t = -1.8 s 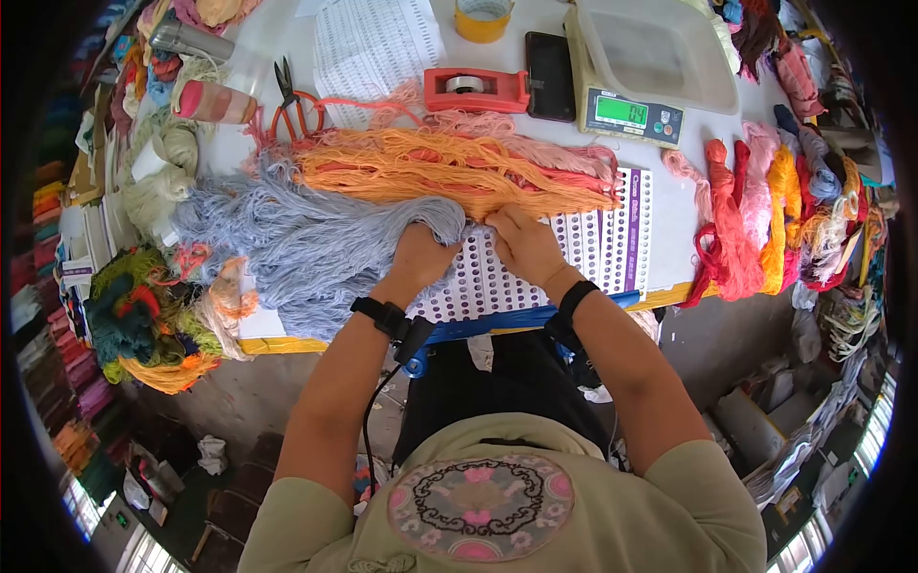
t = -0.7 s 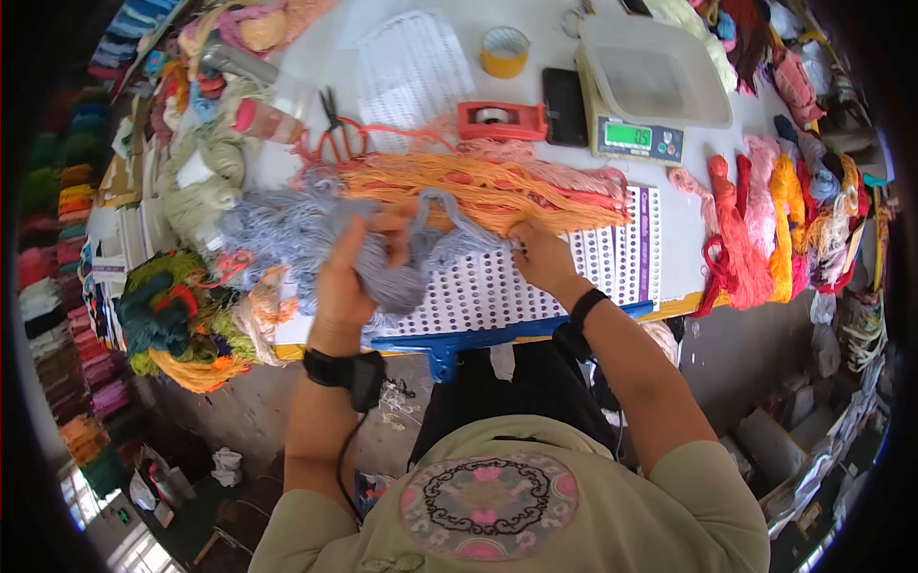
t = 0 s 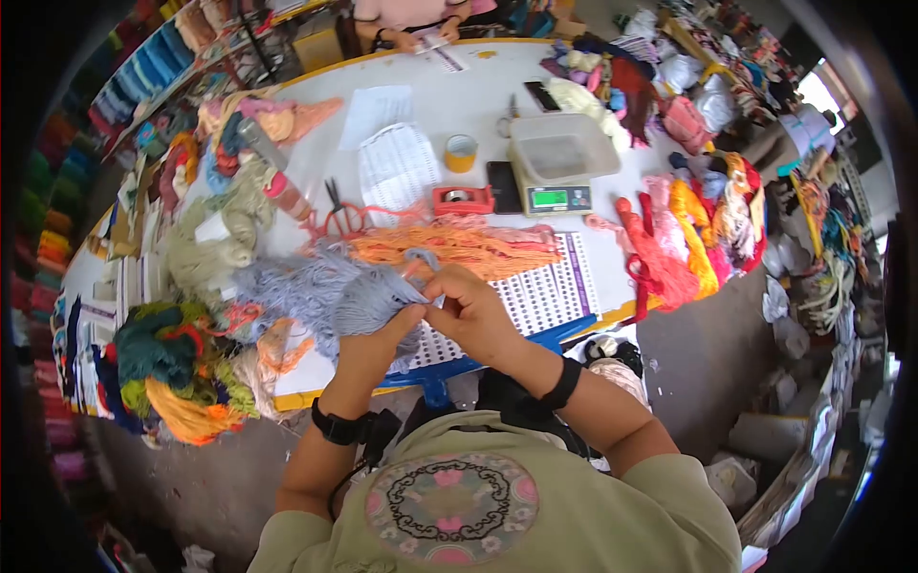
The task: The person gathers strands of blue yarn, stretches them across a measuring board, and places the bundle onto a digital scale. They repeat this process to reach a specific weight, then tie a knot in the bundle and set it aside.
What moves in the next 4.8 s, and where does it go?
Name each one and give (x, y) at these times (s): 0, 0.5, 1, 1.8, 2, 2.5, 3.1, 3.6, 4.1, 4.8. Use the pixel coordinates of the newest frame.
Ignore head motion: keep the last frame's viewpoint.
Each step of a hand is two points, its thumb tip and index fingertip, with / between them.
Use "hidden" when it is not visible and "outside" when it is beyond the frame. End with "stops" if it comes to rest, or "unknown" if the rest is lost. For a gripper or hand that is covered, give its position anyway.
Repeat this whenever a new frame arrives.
large hank of light blue yarn: (373, 301) (374, 313) (357, 331) (311, 350) (316, 339) (305, 336) (399, 303) (419, 296) (392, 326) (343, 401)
small bunch of light blue yarn strands: hidden hidden hidden (508, 291) (559, 271) (589, 285) (549, 286) (554, 284) (625, 242) (611, 92)
left hand: (420, 307)/(418, 275) (423, 329)/(424, 310) (408, 349)/(404, 315) (248, 346)/(259, 347) (169, 313)/(179, 315) (185, 317)/(196, 317) (344, 295)/(357, 299) (390, 292)/(400, 298) (383, 336)/(392, 341) (282, 452)/(288, 453)
right hand: (425, 311)/(431, 300) (433, 316)/(431, 314) (408, 349)/(403, 324) (574, 265)/(579, 271) (647, 248)/(647, 254) (673, 239)/(668, 242) (577, 225)/(580, 224) (584, 235)/(582, 230) (682, 185)/(675, 198) outside

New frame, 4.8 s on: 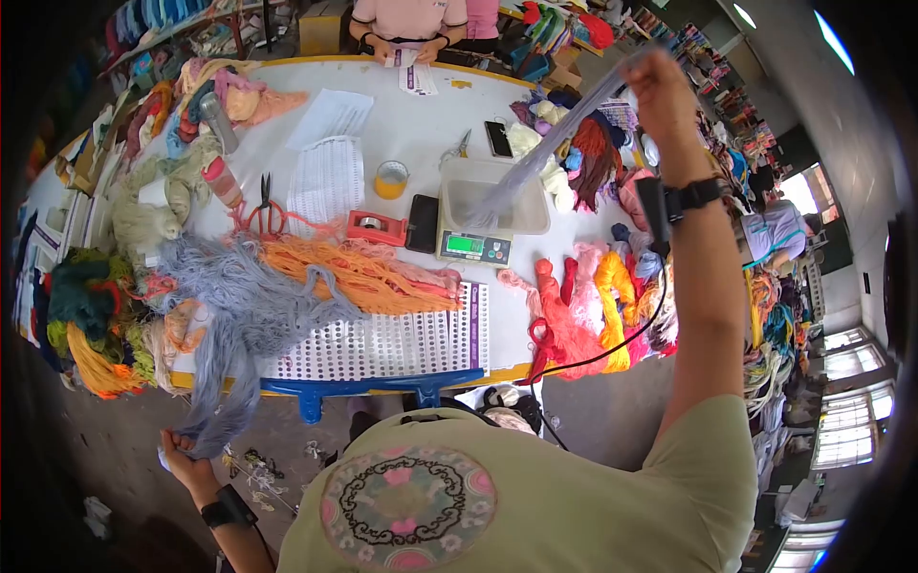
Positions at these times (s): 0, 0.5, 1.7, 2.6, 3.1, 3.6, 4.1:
large hank of light blue yarn: (222, 394) (241, 353) (334, 332) (356, 322) (352, 345) (284, 392) (276, 352)
small bunch of light blue yarn strands: (538, 155) (493, 207) stops
left hand: (163, 426)/(168, 429) (174, 387)/(193, 372) (385, 329)/(381, 303) (402, 313)/(400, 312) (341, 364)/(345, 366) (176, 422)/(180, 419) (246, 350)/(251, 351)
right hand: (656, 57)/(646, 64) (495, 257)/(500, 242) (401, 333)/(402, 328) (424, 314)/(420, 321) (531, 156)/(529, 166) (595, 116)/(590, 121) (510, 251)/(506, 242)

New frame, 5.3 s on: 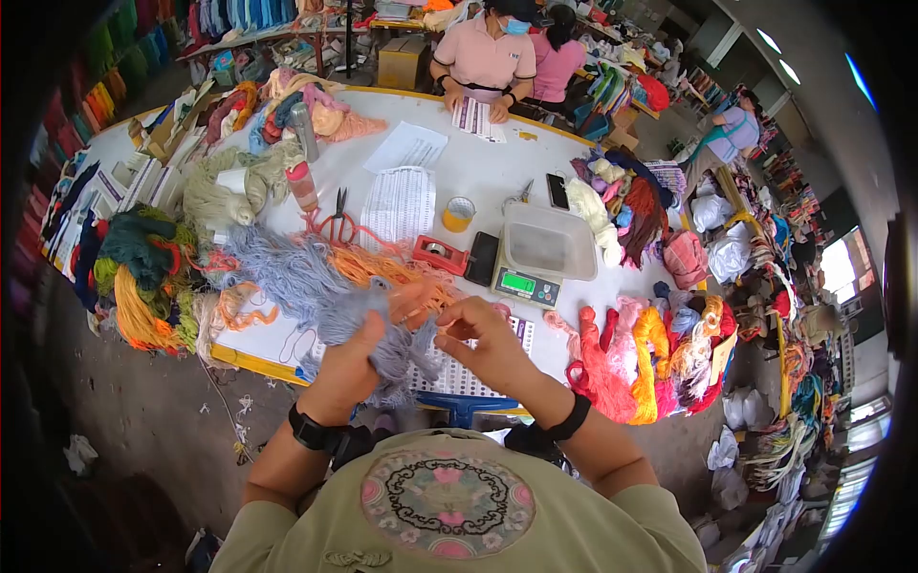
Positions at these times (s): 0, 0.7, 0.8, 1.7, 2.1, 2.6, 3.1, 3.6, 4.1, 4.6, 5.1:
large hank of light blue yarn: (366, 322) (372, 333) (372, 330) (391, 325) (361, 350) (238, 310) (266, 272) (383, 299) (421, 291) (441, 303) (424, 306)
small bunch of light blue yarn strands: hidden hidden hidden hidden (497, 334) (542, 340) (606, 292) (597, 224) (555, 258) stops
left hand: (359, 310)/(407, 286) (404, 328)/(436, 308) (405, 328)/(433, 309) (434, 336)/(440, 314) (327, 329)/(341, 346) (137, 261)/(144, 259) (200, 223)/(214, 196) (367, 286)/(375, 284) (446, 295)/(446, 289) (492, 309)/(495, 292) (462, 293)/(474, 285)
right hand: (435, 351)/(436, 340) (425, 348)/(427, 341) (434, 345)/(435, 339) (470, 328)/(462, 335) (551, 307)/(543, 320) (655, 331)/(650, 339) (685, 248)/(683, 257) (648, 182)/(643, 188) (548, 303)/(552, 283) (481, 318)/(479, 311) (486, 300)/(479, 299)

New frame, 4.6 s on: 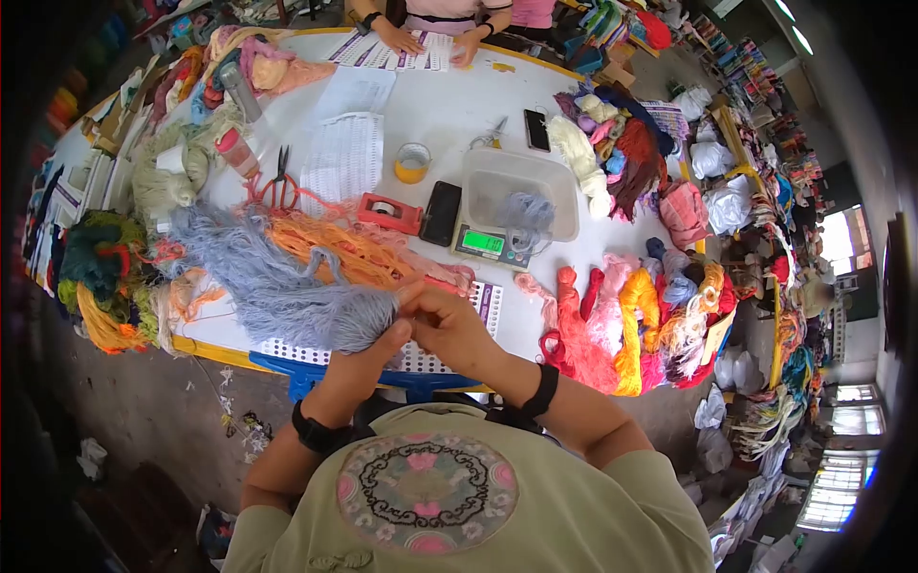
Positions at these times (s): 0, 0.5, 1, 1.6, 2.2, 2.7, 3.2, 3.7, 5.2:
large hank of light blue yarn: (344, 315) (324, 322) (308, 323) (305, 348) (336, 333) (335, 334) (333, 341) (335, 346) (286, 364)
small bunch of light blue yarn strands: (526, 215) (526, 215) (526, 215) (526, 215) (526, 215) (528, 209) (527, 214) (529, 211) (360, 341)
left hand: (408, 324)/(417, 293) (363, 307)/(385, 289) (297, 317)/(315, 320) (240, 354)/(252, 355) (286, 337)/(298, 341) (295, 343)/(307, 347) (294, 353)/(306, 357) (303, 365)/(314, 368) (317, 369)/(349, 319)
right hand: (399, 329)/(397, 320) (402, 308)/(394, 305) (468, 257)/(463, 265) (585, 153)/(580, 147) (535, 262)/(535, 244) (523, 260)/(522, 246) (528, 274)/(532, 249) (518, 263)/(520, 247) (344, 367)/(345, 351)

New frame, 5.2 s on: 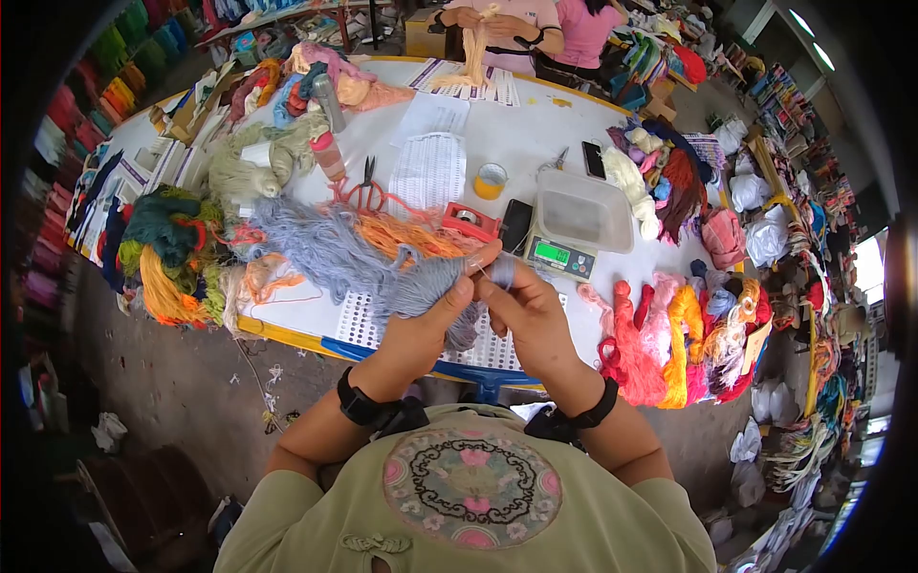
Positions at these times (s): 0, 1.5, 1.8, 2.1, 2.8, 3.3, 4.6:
large hank of light blue yarn: (427, 289) (408, 286) (413, 292) (417, 292) (421, 292) (420, 291) (434, 291)
left hand: (469, 281)/(490, 254) (423, 273)/(465, 257) (436, 289)/(466, 257) (441, 292)/(466, 260) (431, 287)/(486, 274) (417, 281)/(482, 283) (477, 297)/(490, 274)
right hand: (476, 297)/(478, 285) (514, 259)/(510, 266) (488, 285)/(491, 292) (489, 292)/(490, 294) (459, 321)/(454, 327) (456, 351)/(439, 352) (468, 309)/(474, 304)

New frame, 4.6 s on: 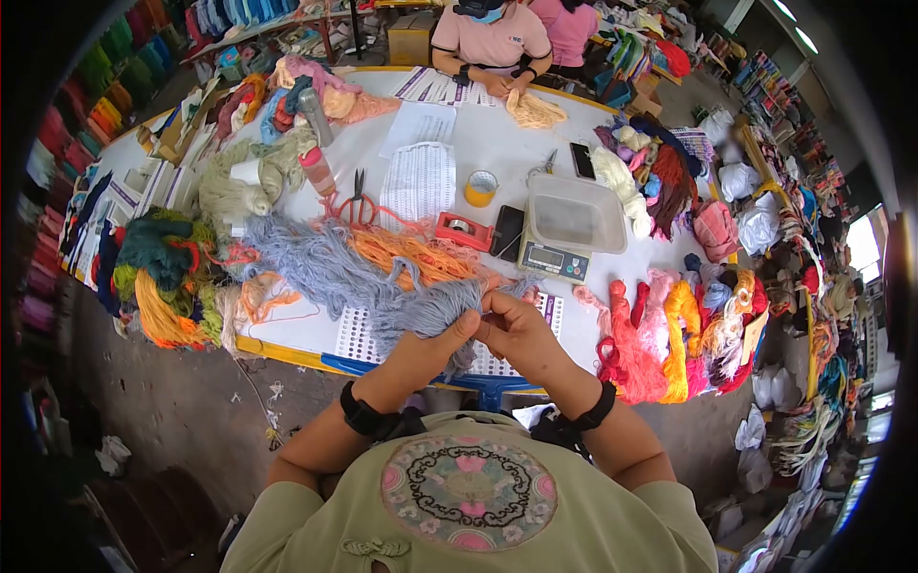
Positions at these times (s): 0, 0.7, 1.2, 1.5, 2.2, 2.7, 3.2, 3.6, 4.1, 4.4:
large hank of light blue yarn: (433, 308) (442, 292) (448, 295) (351, 281) (242, 304) (347, 283) (407, 295) (427, 293) (432, 298) (423, 304)
thick bunch of light blue yarn strands: hidden hidden (506, 305) (524, 312) (583, 343) (659, 214) (600, 200) (586, 220) stops
left hand: (477, 313)/(488, 287) (481, 304)/(484, 283) (468, 319)/(471, 320) (269, 235)/(280, 246) (136, 247)/(144, 245) (299, 245)/(312, 227) (379, 275)/(394, 276) (420, 281)/(433, 285) (440, 290)/(449, 294) (434, 299)/(443, 303)
right hand: (468, 323)/(474, 318) (492, 310)/(496, 304) (519, 303)/(511, 314) (606, 311)/(600, 321) (684, 333)/(683, 332) (765, 169)/(758, 166) (625, 178)/(626, 179) (588, 273)/(589, 254) (586, 267)/(584, 251) (580, 256)/(580, 247)

